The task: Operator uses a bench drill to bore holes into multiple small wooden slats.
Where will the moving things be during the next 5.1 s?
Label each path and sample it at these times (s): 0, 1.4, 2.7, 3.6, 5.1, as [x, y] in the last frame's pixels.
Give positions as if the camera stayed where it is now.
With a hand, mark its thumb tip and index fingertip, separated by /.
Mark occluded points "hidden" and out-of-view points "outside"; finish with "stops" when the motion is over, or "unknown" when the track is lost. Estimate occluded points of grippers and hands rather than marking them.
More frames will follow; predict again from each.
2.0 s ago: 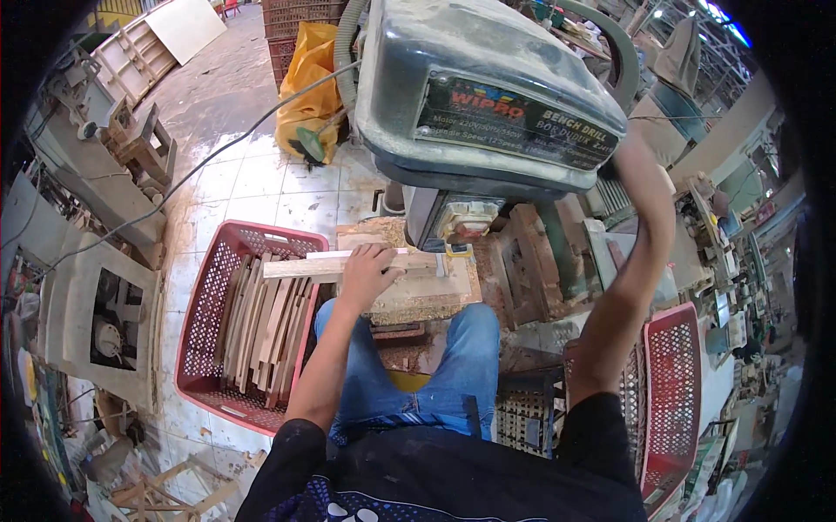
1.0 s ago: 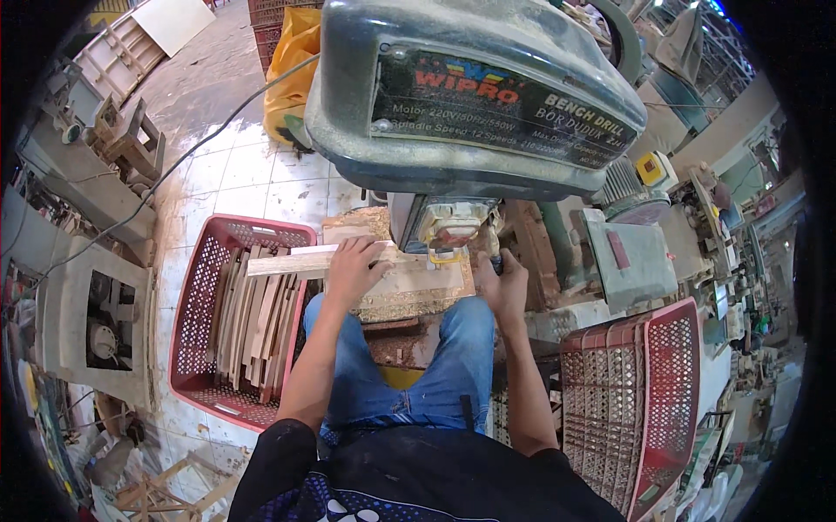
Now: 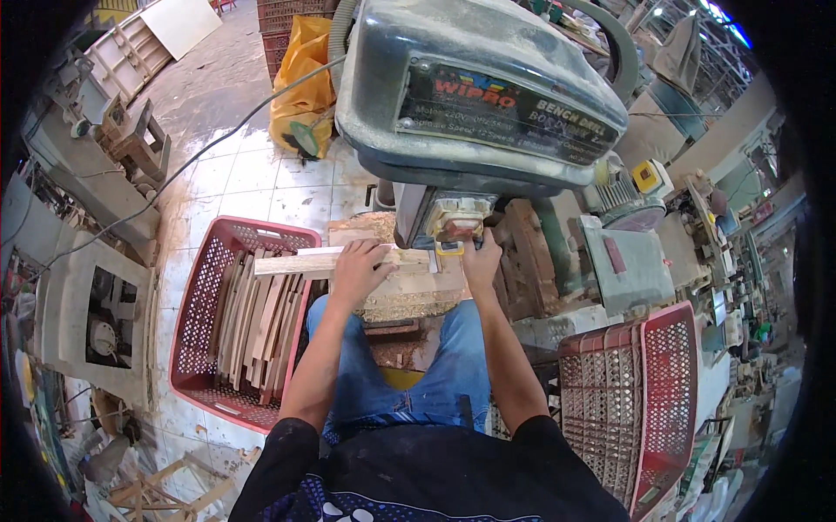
curved wooden slat with a dark knot: [340, 261] [297, 359] [295, 405] stops
bench drill feed lever: [478, 239] [563, 231] [483, 246] [477, 211] [470, 220]
left hand: [392, 268]/[386, 250] [289, 336]/[304, 336] [281, 370]/[292, 370] stops
right hand: [465, 230]/[473, 233] [630, 175]/[604, 152] [470, 245]/[474, 251] [450, 209]/[459, 197] [455, 219]/[462, 212]

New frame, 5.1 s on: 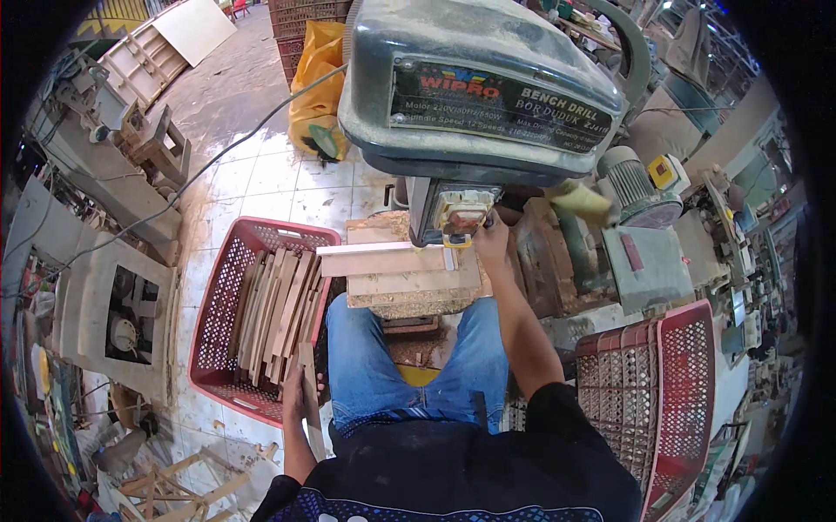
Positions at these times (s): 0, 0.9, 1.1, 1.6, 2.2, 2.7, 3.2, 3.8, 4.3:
curved wooden slat with a dark knot: [311, 398] [272, 346] [272, 337] [328, 374] [337, 371] [335, 366] [346, 343] [381, 331] [348, 270]
left hand: [299, 365]/[312, 366] [239, 330]/[255, 303] [228, 336]/[239, 299] [270, 347]/[284, 331] [301, 347]/[315, 339] [292, 343]/[311, 332] [288, 323]/[306, 303] [399, 356]/[401, 320] [359, 280]/[364, 262]
right hand: [473, 218]/[481, 211] [466, 319]/[460, 295] [381, 378]/[380, 337] [511, 342]/[513, 336] [508, 346]/[514, 342] [505, 338]/[511, 338] [458, 348]/[448, 348] [447, 341]/[441, 347] [520, 310]/[503, 310]

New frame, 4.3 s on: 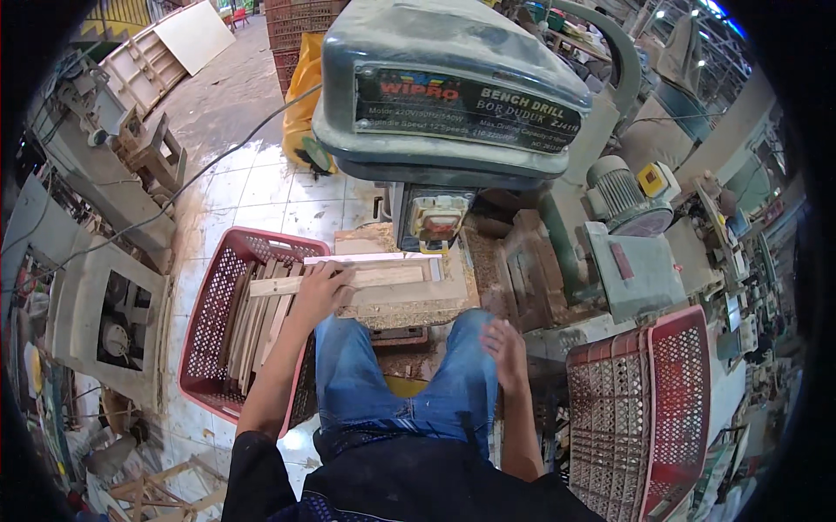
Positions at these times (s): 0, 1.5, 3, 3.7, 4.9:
left hand: [347, 291]/[352, 273] [386, 277]/[386, 257] [384, 279]/[381, 263] [385, 279]/[385, 258] [385, 279]/[387, 259]
right hand: [508, 322]/[491, 322] [582, 163]/[576, 155] [479, 256]/[482, 260] [479, 257]/[482, 263] [471, 236]/[475, 238]

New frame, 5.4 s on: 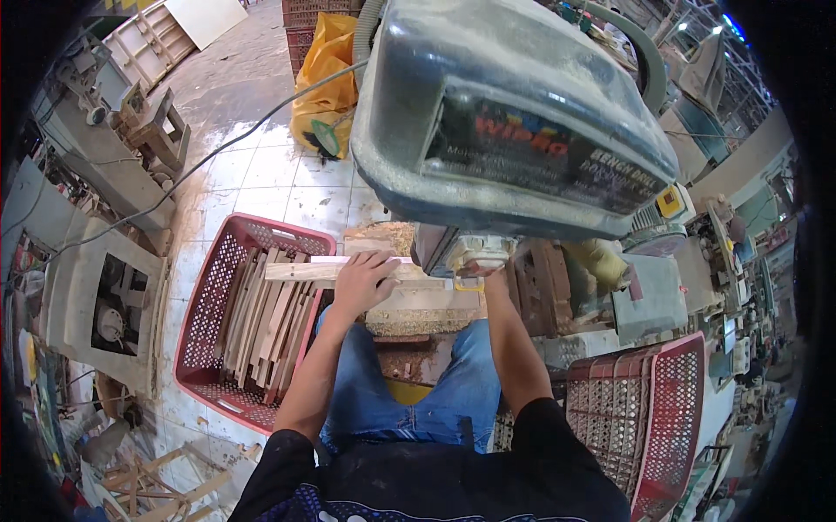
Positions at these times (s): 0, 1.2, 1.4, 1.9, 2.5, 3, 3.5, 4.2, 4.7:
curved wooden slat with a dark knot: [353, 271] [359, 277] [366, 297] [340, 288] [357, 270] stops
bench drill feed lever: hidden [586, 273] hidden hidden hidden hidden hidden [543, 272] [522, 277]
left hand: [394, 282]/[396, 261] [395, 291]/[401, 272] [391, 308]/[401, 293] [386, 300]/[388, 278] [408, 280]/[407, 261] stops
right hand: [479, 232]/[483, 220] [594, 331]/[572, 310] [556, 342]/[541, 335] [500, 346]/[492, 343] [506, 341]/[497, 339] [752, 124]/[737, 97] [622, 77]/[602, 74] [542, 297]/[552, 292] [511, 284]/[520, 296]

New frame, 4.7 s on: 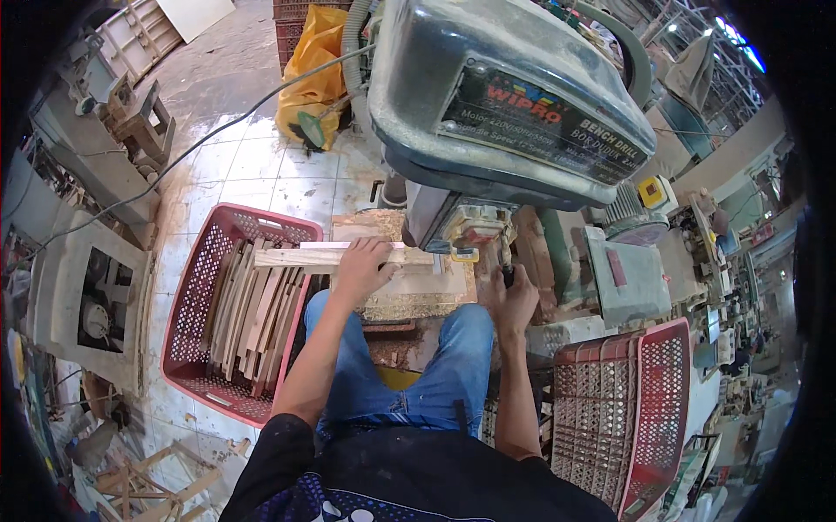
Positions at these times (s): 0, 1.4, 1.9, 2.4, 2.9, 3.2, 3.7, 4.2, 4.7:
curved wooden slat with a dark knot: [342, 257] [344, 254] [346, 254] [362, 290] [568, 354] [694, 373] hidden hidden hidden
plain curved wooden slat: hidden hidden hidden hidden hidden hidden [268, 310] [271, 307] [138, 355]
bench drill feed lever: [506, 258] [484, 232] [572, 254] hidden hidden hidden hidden hidden hidden
left hand: [393, 268]/[388, 248] [395, 265]/[390, 246] [394, 264]/[390, 245] [402, 298]/[405, 281] [508, 363]/[521, 332] [312, 319]/[314, 312] [264, 348]/[265, 349] [255, 339]/[250, 350] [117, 342]/[104, 342]
right hand: [495, 266]/[504, 277] [472, 236]/[479, 236] [634, 304]/[595, 253] [439, 354]/[427, 341] [559, 349]/[552, 331] [694, 404]/[694, 369] [490, 326]/[485, 324] [463, 329]/[466, 330] [457, 329]/[460, 327]

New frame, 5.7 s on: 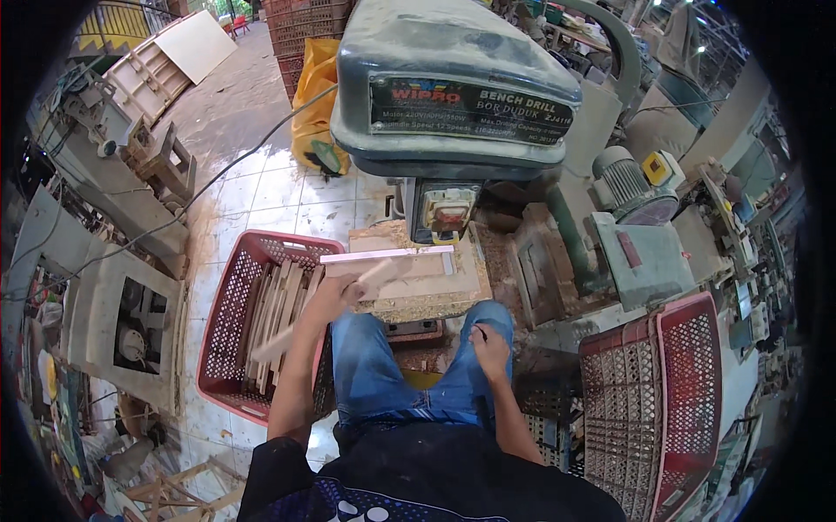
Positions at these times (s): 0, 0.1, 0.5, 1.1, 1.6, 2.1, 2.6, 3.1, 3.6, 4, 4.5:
plain curved wooden slat: [327, 309] [331, 310] [324, 338] [324, 345] [297, 307] [323, 308] [341, 307] [354, 310] [314, 312] [314, 304] [334, 277]
left hand: [360, 289]/[362, 278] [351, 292]/[356, 288] [322, 307]/[328, 301] [312, 312]/[326, 305] [262, 263]/[283, 253] [275, 270]/[295, 254] [299, 279]/[291, 272] [377, 330]/[374, 300] [336, 318]/[327, 296] [338, 308]/[331, 286] [362, 282]/[358, 264]
right hand: [475, 329]/[476, 326] [475, 329]/[476, 326] [473, 330]/[475, 328] [473, 329]/[476, 327] [474, 329]/[477, 328] [470, 332]/[470, 329] [415, 356]/[411, 339] [440, 315]/[426, 323] [518, 319]/[509, 321] [501, 324]/[498, 330] [502, 321]/[499, 326]

